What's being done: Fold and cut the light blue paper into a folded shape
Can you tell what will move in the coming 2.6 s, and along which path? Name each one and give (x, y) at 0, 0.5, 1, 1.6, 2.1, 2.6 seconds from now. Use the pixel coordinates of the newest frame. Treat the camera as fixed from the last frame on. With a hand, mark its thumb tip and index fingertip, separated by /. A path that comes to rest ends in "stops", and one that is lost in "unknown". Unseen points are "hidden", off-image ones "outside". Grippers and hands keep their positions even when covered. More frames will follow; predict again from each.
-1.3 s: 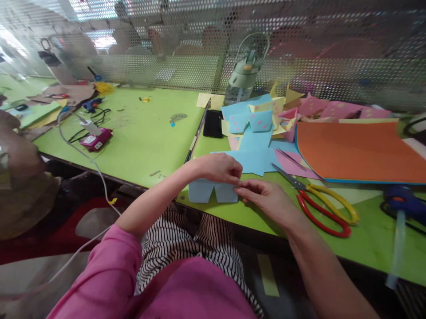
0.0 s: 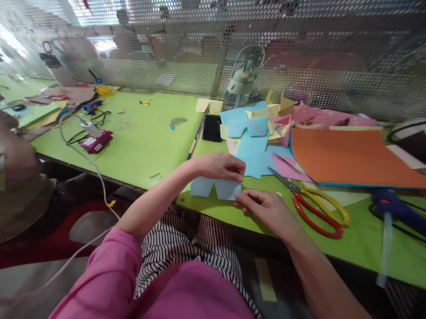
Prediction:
light blue paper glasses cutout: (216, 188) (218, 187) (220, 184) (224, 179) (226, 168) (220, 155)
left hand: (244, 180)/(238, 181) (204, 181)/(204, 173) (208, 177)/(203, 177) (202, 166)/(204, 162) (206, 163)/(202, 167) (205, 146)/(203, 143)
right hand: (233, 193)/(238, 204) (237, 191)/(237, 182) (238, 181)/(239, 175) (271, 184)/(269, 180) (344, 204)/(335, 202) (321, 213)/(316, 201)

